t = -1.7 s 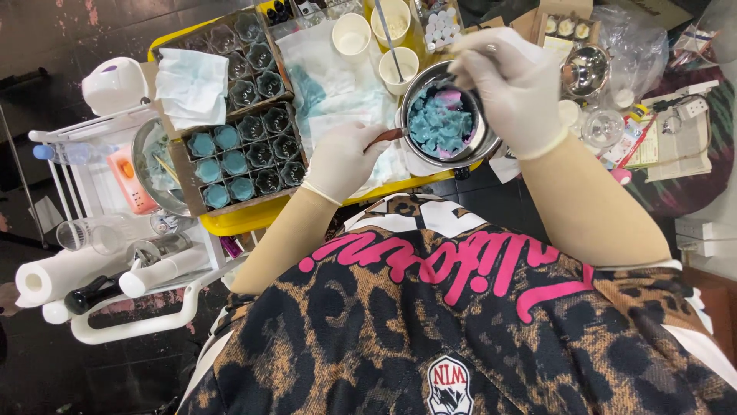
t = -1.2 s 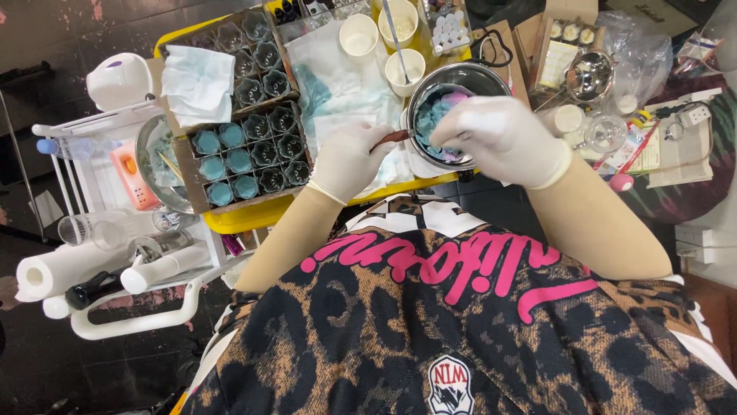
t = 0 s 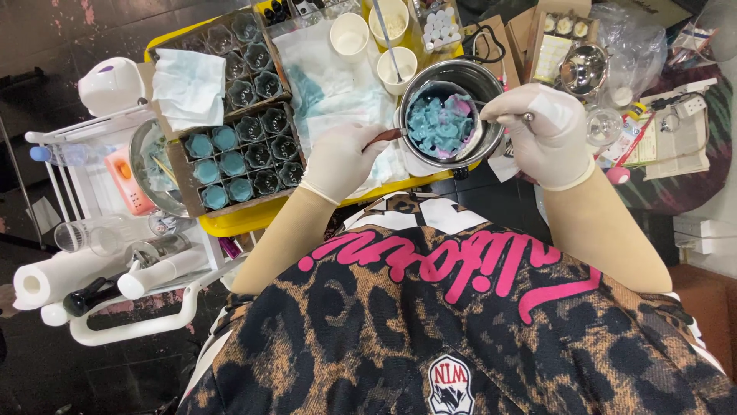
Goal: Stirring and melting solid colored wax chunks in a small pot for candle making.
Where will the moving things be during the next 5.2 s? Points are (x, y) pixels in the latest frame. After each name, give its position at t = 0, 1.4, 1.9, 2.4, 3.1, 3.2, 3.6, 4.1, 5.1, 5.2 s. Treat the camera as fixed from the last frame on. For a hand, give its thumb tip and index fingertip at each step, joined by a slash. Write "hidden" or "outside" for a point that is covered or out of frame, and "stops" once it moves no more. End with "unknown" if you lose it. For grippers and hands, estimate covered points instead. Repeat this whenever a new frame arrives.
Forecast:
thin metal stirring spoon: (497, 118) (474, 159) (471, 147) (488, 140) (501, 146) (487, 150) (464, 165) (459, 172) (509, 156) (504, 155)
right hand: (498, 111)/(496, 114) (472, 156)/(474, 152) (465, 144)/(465, 144) (509, 126)/(500, 131) (550, 130)/(542, 127) (513, 160)/(510, 151) (467, 180)/(475, 173) (461, 188)/(472, 180) (554, 142)/(554, 129) (544, 158)/(542, 146)

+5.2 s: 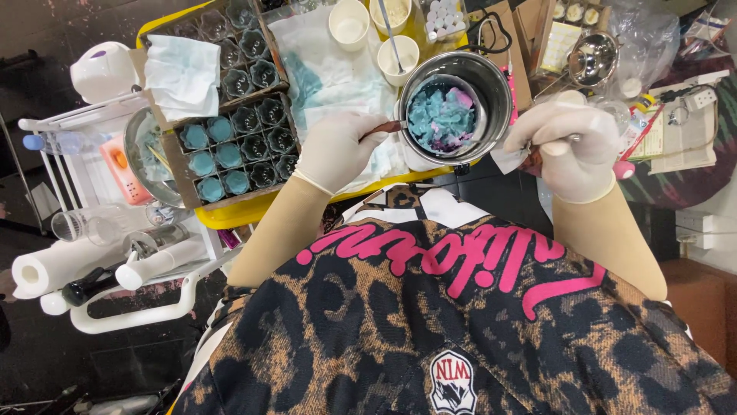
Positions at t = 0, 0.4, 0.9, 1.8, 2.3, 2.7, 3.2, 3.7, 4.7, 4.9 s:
thin metal stirring spoon: (511, 144) (503, 121) (492, 120) (513, 109) (485, 143) (488, 144) (465, 154) (453, 156) (470, 132) (457, 136)
small wooden-handled melting pot of wax chunks: (442, 115) (440, 113) (439, 115) (441, 111) (441, 110) (438, 111) (433, 112) (434, 100) (428, 94) (429, 95)
left hand: (386, 135)/(390, 127) (385, 135)/(388, 126) (384, 136)/(387, 126) (385, 134)/(388, 126) (384, 135)/(386, 124) (381, 136)/(381, 127) (376, 137)/(375, 128) (374, 128)/(377, 118) (369, 124)/(371, 115) (370, 123)/(371, 114)
right hand: (553, 147)/(551, 135) (532, 127)/(534, 119) (499, 120)/(501, 120) (546, 121)/(545, 117) (485, 149)/(496, 146) (483, 154)/(497, 152) (472, 155)/(482, 155) (454, 174)/(461, 171) (474, 146)/(477, 151) (457, 142)/(464, 142)

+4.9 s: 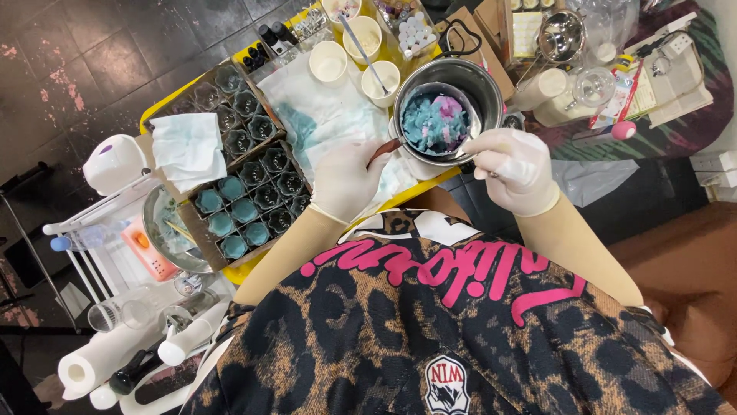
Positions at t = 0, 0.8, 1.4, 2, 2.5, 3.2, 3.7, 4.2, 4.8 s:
thin metal stirring spoon: (472, 156) (469, 151) (476, 128) (463, 143) (465, 135) (478, 122) (484, 112) (410, 99) (413, 66)
right hand: (473, 160)/(481, 160) (473, 158)/(475, 160) (485, 134)/(485, 133) (464, 143)/(465, 148) (464, 130)/(461, 133) (477, 116)/(473, 118) (502, 103)/(501, 101) (410, 92)/(402, 87) (407, 48)/(406, 48)

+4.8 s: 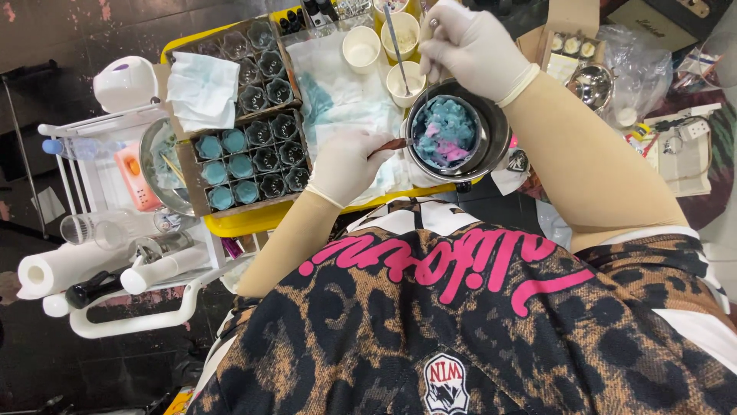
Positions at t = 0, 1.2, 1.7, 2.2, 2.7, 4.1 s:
thin metal stirring spoon: (428, 69) (500, 103) (487, 131) (461, 145) (445, 126) (463, 148)
right hand: (427, 50)/(425, 49) (520, 92)/(525, 96) (487, 127)/(493, 125) (456, 146)/(461, 142) (439, 123)/(441, 124) (463, 144)/(464, 147)

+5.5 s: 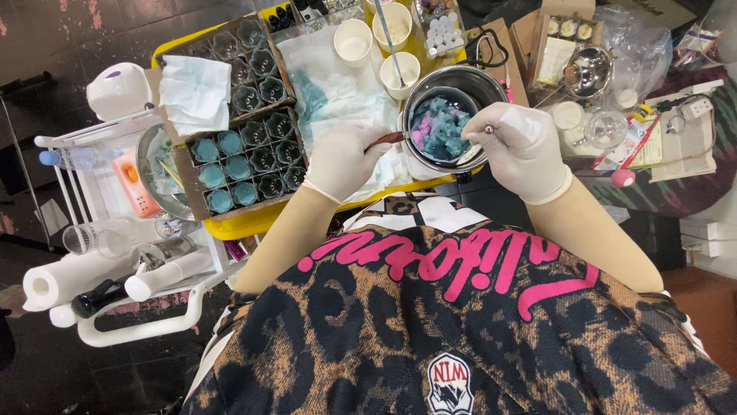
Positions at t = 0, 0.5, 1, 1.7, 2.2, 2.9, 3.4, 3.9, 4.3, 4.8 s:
thin metal stirring spoon: (472, 134) (456, 144) (462, 122) (460, 93) (471, 120) (475, 124) (474, 138) (459, 141) (443, 139) (454, 120)
right hand: (475, 131)/(474, 131) (451, 137)/(449, 140) (463, 114)/(462, 114) (457, 88)/(456, 88) (474, 118)/(471, 117) (479, 124)/(475, 119) (479, 133)/(474, 132) (458, 143)/(458, 141) (439, 144)/(441, 142) (449, 119)/(454, 116)

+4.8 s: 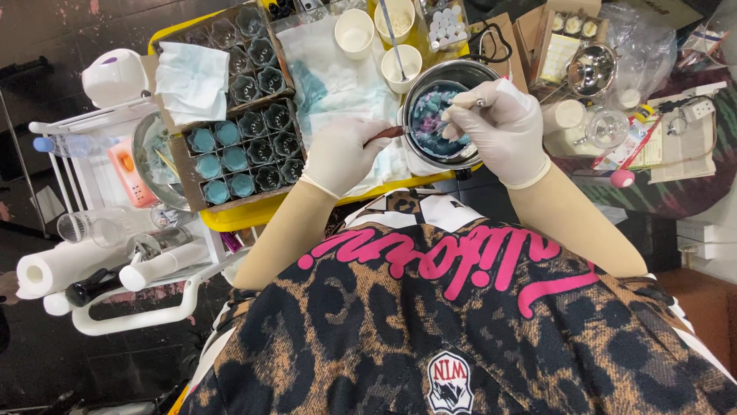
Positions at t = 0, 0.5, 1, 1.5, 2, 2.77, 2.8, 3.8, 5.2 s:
thin metal stirring spoon: (459, 113) (483, 112) (480, 123) (485, 118) (493, 130) (492, 100) (491, 100) (473, 114) (478, 120)
small wooden-handled melting pot of wax chunks: (443, 120) (444, 119) (443, 119) (444, 117) (447, 113) (449, 114) (448, 114) (452, 106) (453, 107)
left hand: (391, 141)/(395, 132) (389, 140)/(392, 130) (387, 139)/(389, 130) (388, 138)/(391, 130) (388, 137)/(396, 125) (391, 137)/(395, 127) (391, 135)/(394, 127) (400, 129)/(399, 120) (400, 130)/(402, 121)
right hand: (454, 112)/(460, 109) (482, 103)/(482, 102) (478, 122)/(479, 117) (484, 113)/(484, 115) (495, 128)/(493, 127) (490, 101)/(490, 96) (491, 100)/(491, 96) (471, 114)/(470, 117) (479, 120)/(478, 118)

